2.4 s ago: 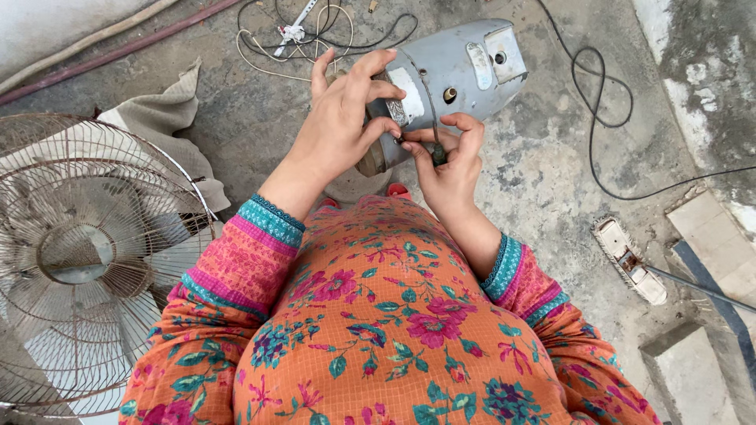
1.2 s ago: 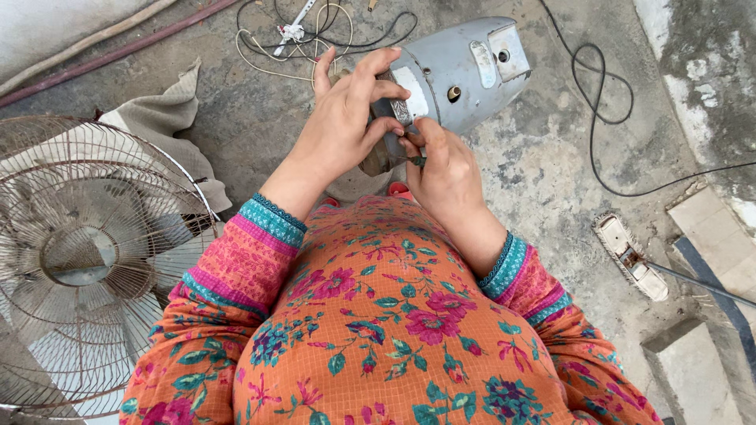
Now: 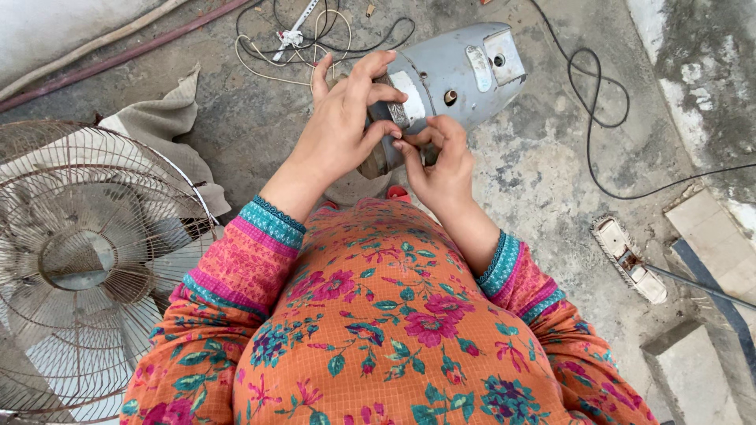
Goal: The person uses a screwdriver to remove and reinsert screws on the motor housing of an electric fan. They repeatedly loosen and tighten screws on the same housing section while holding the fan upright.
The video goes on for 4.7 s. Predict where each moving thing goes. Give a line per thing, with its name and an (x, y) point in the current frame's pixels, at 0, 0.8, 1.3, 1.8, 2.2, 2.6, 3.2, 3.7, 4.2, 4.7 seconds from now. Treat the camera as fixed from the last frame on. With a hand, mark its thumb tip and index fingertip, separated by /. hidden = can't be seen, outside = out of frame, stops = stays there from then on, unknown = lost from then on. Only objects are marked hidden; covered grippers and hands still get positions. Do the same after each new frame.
dark green tester screwdriver: (430, 151) (435, 153) (433, 153) (434, 154) (448, 140) (455, 165) (449, 178) (442, 174) (434, 170) (431, 161)
left hand: (395, 126)/(385, 53) (396, 127)/(385, 53) (398, 127)/(385, 54) (397, 127)/(386, 53) (399, 130)/(384, 53) (397, 132)/(381, 64) (399, 160)/(394, 89) (399, 157)/(389, 86) stops
right hand: (403, 139)/(437, 114) (405, 142)/(446, 120) (404, 143)/(443, 116) (404, 143)/(440, 117) (410, 151)/(446, 113) (450, 176)/(487, 137) (440, 175)/(488, 140) (433, 172)/(477, 135) (432, 174)/(456, 131) (427, 164)/(446, 118)

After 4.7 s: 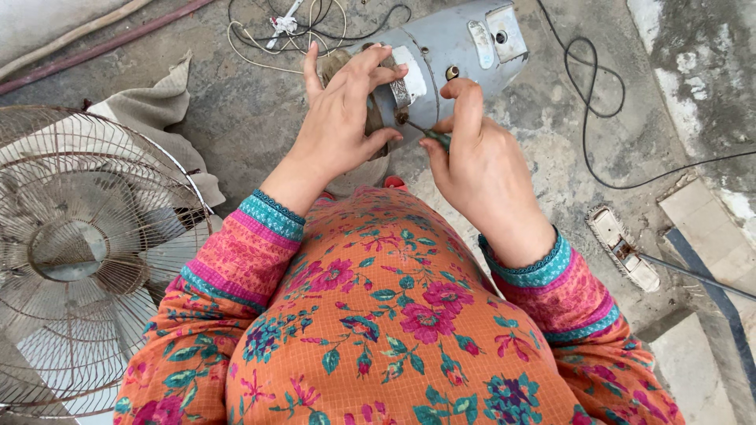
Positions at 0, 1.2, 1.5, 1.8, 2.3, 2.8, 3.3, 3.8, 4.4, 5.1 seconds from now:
right hand: (429, 140)/(450, 89) (433, 143)/(450, 110) (440, 153)/(442, 115) (429, 153)/(439, 119) (430, 148)/(446, 106) (435, 143)/(453, 99) (436, 147)/(448, 102) (434, 146)/(449, 105) (437, 144)/(445, 107) (433, 139)/(458, 110)

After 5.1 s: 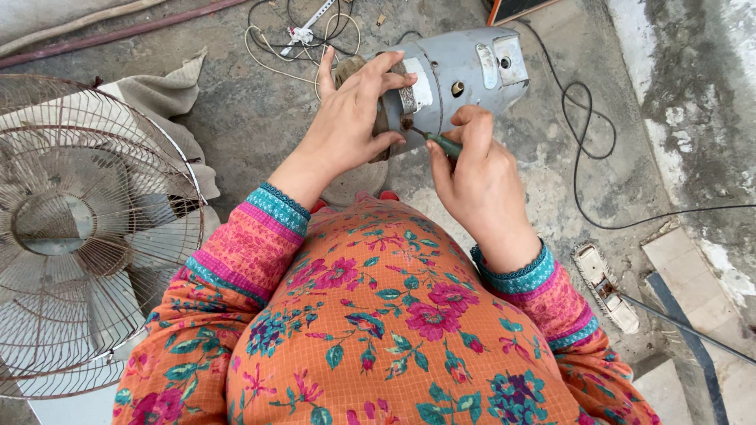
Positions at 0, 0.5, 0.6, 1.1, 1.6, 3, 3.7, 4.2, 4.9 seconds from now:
dark green tester screwdriver: (441, 142) (434, 138) (432, 139) (437, 141) (440, 139) (423, 141) (430, 141) (439, 140) (440, 144)
left hand: (399, 141)/(400, 63) (400, 142)/(398, 61) (401, 141)/(396, 62) (400, 140)/(397, 62) (399, 139)/(398, 65) (396, 140)/(404, 70) (403, 139)/(397, 63) (403, 140)/(398, 63) (401, 140)/(399, 45)
right hand: (435, 144)/(460, 118) (450, 146)/(441, 117) (448, 149)/(439, 120) (432, 147)/(449, 112) (438, 146)/(456, 113) (439, 164)/(438, 145) (426, 149)/(442, 127) (435, 142)/(464, 102) (440, 149)/(456, 110)

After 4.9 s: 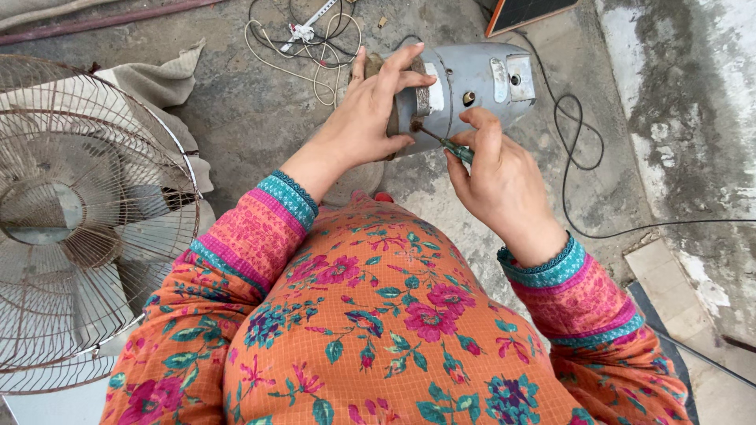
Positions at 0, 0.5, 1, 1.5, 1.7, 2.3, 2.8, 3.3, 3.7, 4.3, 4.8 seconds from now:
dark green tester screwdriver: (454, 148) (455, 145) (451, 148) (455, 144) (476, 138) (497, 108) (443, 187) (292, 358) outside outside (96, 407)
grey fan motor housing: (456, 91) (456, 90) (457, 91) (456, 93) (417, 82) stops
left hand: (410, 142)/(416, 49) (414, 143)/(413, 33) (413, 145)/(412, 31) (407, 142)/(385, 23) (384, 130)/(339, 22) (312, 150)/(220, 97) (326, 267)/(249, 276) (268, 402)/outside outside outside outside
right hand: (452, 153)/(472, 116) (452, 153)/(473, 115) (448, 154)/(465, 119) (454, 148)/(475, 107) (469, 138)/(509, 94) (487, 107)/(545, 79) (433, 186)/(466, 153) (288, 357)/(272, 343) outside outside (109, 407)/(65, 409)

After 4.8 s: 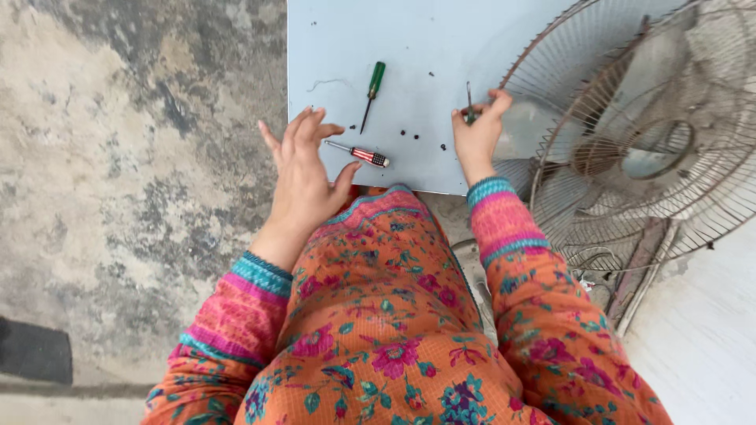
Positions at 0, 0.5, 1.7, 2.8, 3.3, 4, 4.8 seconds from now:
dark green tester screwdriver: (470, 109) (438, 75) (476, 302) outside outside outside outside
small rusty screw: hidden hidden (446, 280) outside outside outside outside
left hand: (355, 165)/(322, 115) (359, 132)/(326, 82) (402, 272)/(402, 257) outside outside outside outside
right hand: (457, 112)/(493, 90) (433, 83)/(454, 57) (447, 283)/(508, 273) outside outside outside outside

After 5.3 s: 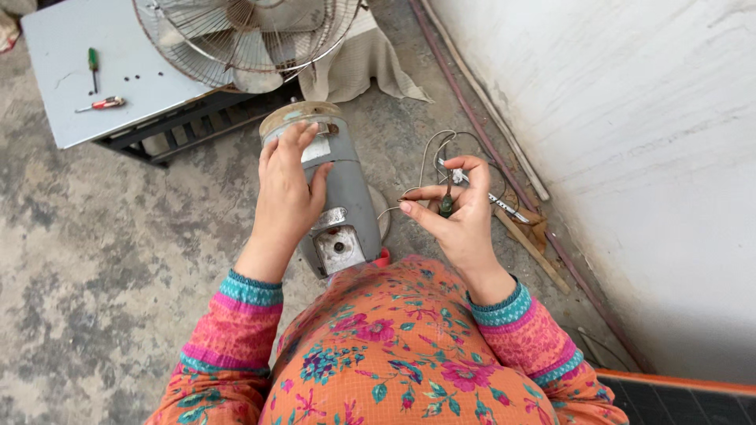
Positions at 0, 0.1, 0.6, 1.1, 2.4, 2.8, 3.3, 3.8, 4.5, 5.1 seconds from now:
dark green tester screwdriver: (446, 201) (438, 184) (395, 106) (367, 102) (363, 109) (360, 112) hidden hidden (351, 110) (363, 88)
small rusty screw: (400, 201) (394, 185) (364, 117) (340, 113) (331, 118) (330, 118) (328, 113) (327, 107) (327, 109) (330, 112)
left hand: (325, 166)/(306, 127) (324, 157)/(303, 116) (319, 140)/(305, 111) (324, 129)/(269, 84) (317, 133)/(247, 104) stops
right hand: (407, 205)/(445, 168) (400, 193)/(434, 154) (369, 125)/(388, 82) (345, 123)/(352, 79) (341, 127)/(347, 89) (340, 126)/(345, 91) (339, 123)/(332, 86) (338, 117)/(311, 75) (335, 124)/(323, 77) (372, 103)/(355, 56)

